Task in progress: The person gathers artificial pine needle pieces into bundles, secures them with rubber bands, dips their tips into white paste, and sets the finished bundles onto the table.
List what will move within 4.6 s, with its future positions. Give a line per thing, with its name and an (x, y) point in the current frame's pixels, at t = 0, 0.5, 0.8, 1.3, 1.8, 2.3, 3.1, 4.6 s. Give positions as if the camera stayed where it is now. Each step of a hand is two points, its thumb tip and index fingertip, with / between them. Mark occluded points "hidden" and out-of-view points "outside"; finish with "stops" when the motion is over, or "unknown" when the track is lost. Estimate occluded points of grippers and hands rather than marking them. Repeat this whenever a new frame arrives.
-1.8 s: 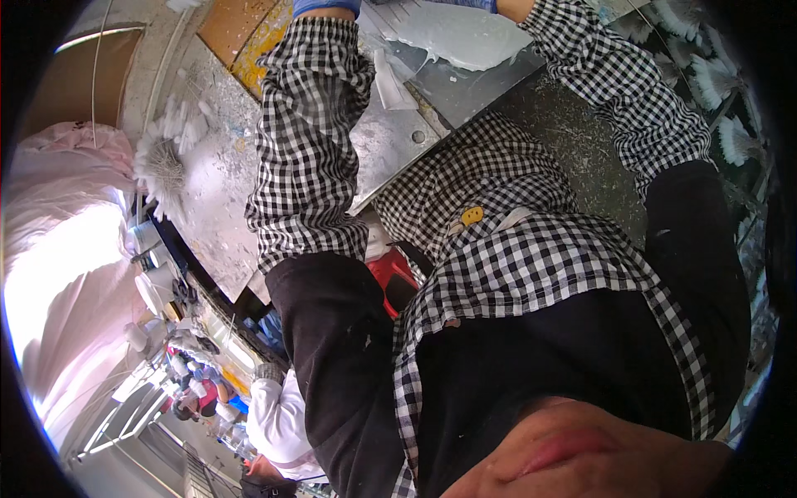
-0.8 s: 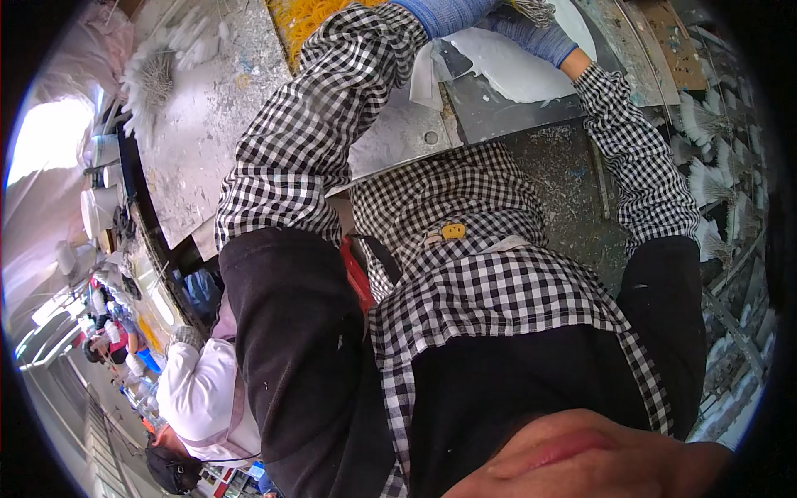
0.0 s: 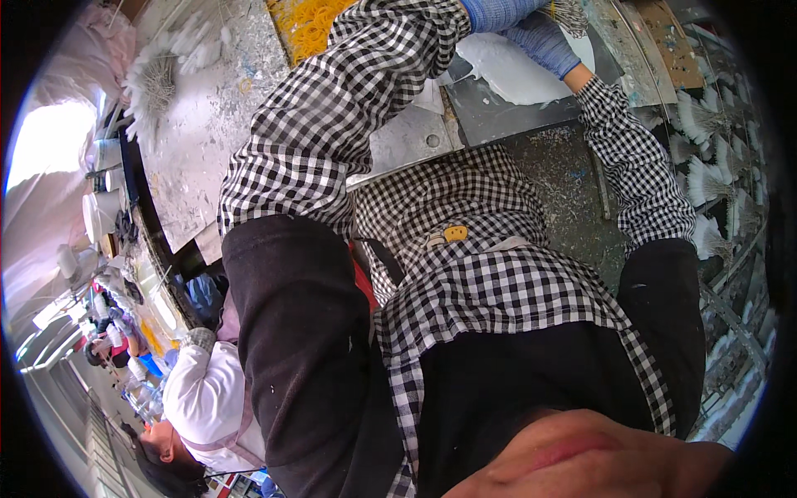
banded bundle of white bristled wire stems: (558, 15) (554, 17) (434, 26) (416, 75) (293, 199) (268, 249) (235, 258) (220, 161)
left hand: (523, 5)/outside (529, 10)/outside outside (372, 78)/(393, 36) (327, 199)/(312, 180) (292, 241)/(277, 230) (240, 254)/(207, 217) (215, 177)/(185, 128)
right hand: (498, 33)/(494, 9) (504, 33)/(509, 19) (609, 45)/(604, 17) (569, 37)/(546, 21) (430, 86)/(420, 84) (379, 138)/(377, 130) (265, 245)/(247, 246) (255, 159)/(258, 147)

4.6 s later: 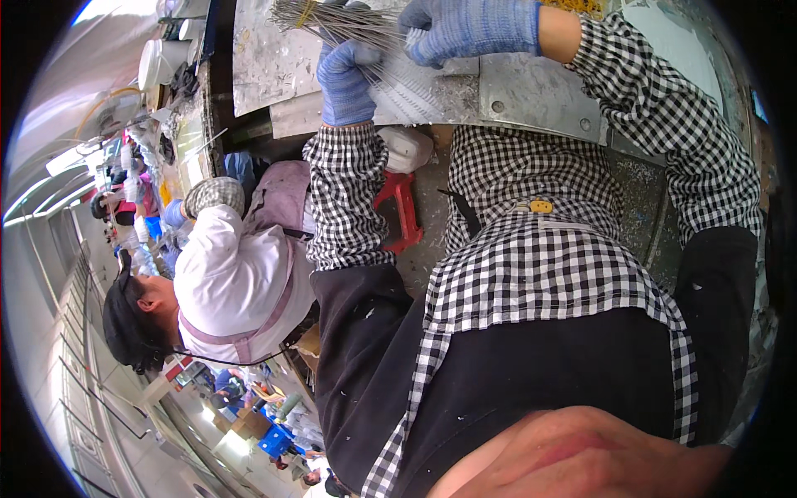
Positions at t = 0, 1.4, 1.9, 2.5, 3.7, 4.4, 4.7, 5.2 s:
banded bundle of white bristled wire stems: (376, 44) hidden hidden hidden (590, 61) outside outside outside
left hand: (361, 56)/(344, 2) (671, 51)/(686, 52) (658, 53)/(674, 52) (654, 44)/(668, 40) (548, 20)/(592, 14) outside outside outside
right hand: (425, 57)/(420, 49) (647, 51)/(643, 34) (629, 52)/(626, 40) (625, 45)/(621, 34) (734, 93)/(721, 74) unknown

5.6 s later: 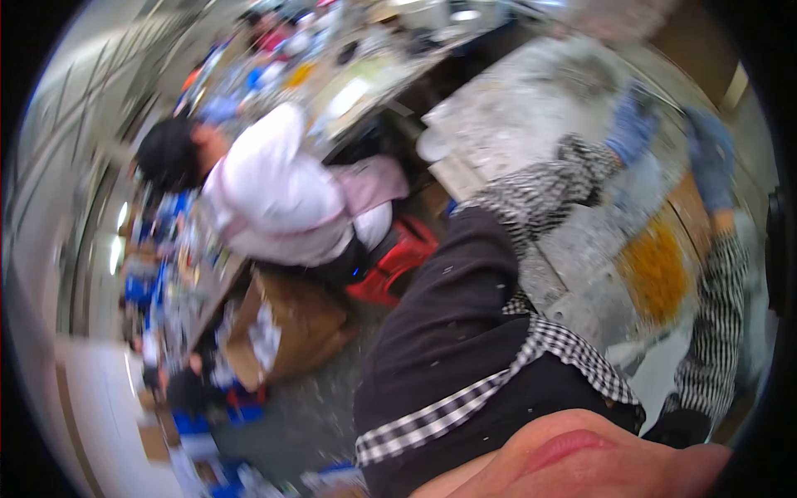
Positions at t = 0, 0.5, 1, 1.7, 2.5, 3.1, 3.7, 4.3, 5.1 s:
banded bundle of white bristled wire stems: (641, 168) (652, 182) (645, 173) (735, 247) (749, 260) stops
loose bunch of white bristled wire stems: (579, 75) (579, 75) (579, 75) (579, 75) (579, 75) (583, 76) (548, 127) (541, 131) (553, 122)
left hand: (659, 119)/(647, 91) (683, 154)/(678, 134) (687, 147)/(678, 133) (755, 225)/(751, 213) (554, 89)/(580, 82) (568, 84)/(578, 85) (563, 158)/(570, 148) (549, 190)/(548, 188) (539, 167)/(559, 154)

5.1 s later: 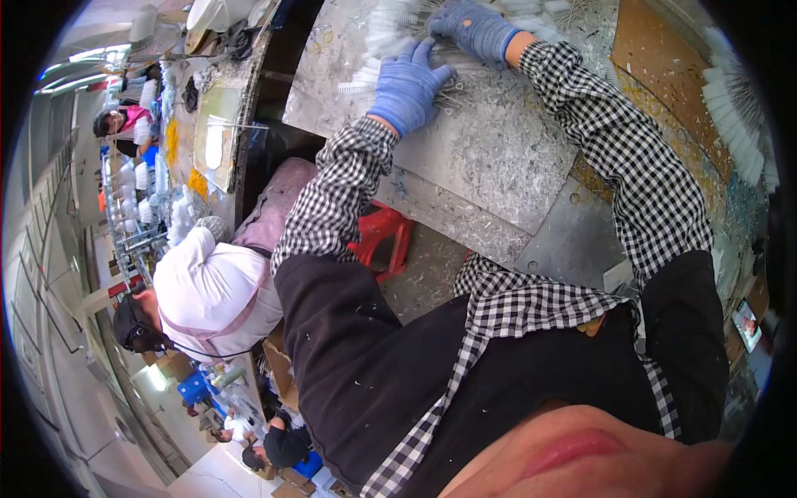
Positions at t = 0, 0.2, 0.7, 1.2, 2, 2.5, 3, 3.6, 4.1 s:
loose bunch of white bristled wire stems: (413, 35) (414, 33) (412, 46) (400, 70) (476, 168) (526, 315) (578, 211) (590, 237) (601, 266)
left hand: (428, 94)/(442, 65) (436, 82)/(437, 35) (427, 91)/(424, 51) (423, 104)/(422, 84) (484, 126)/(461, 89) (528, 277)/(536, 233) (603, 242)/(613, 207) (592, 275)/(614, 247) (627, 272)/(641, 233)
right hand: (444, 35)/(436, 33) (455, 31)/(446, 24) (468, 16)/(468, 10) (420, 65)/(417, 51) (476, 42)/(435, 8) (510, 270)/(494, 246) (649, 310)/(649, 201) (539, 291)/(558, 249) (565, 294)/(646, 226)

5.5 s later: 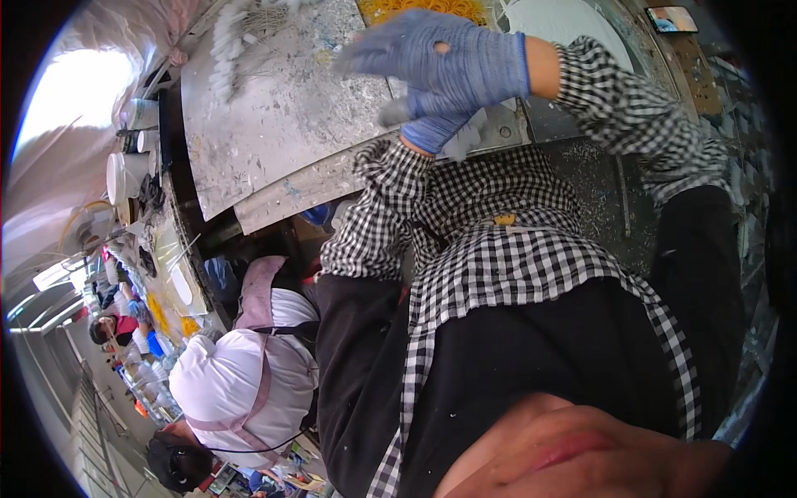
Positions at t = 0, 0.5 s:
loose bunch of white bristled wire stems: (461, 134) (462, 90)
left hand: (499, 85)/(471, 51) (466, 39)/(408, 16)
right hand: (387, 117)/(354, 72) (481, 88)/(438, 34)

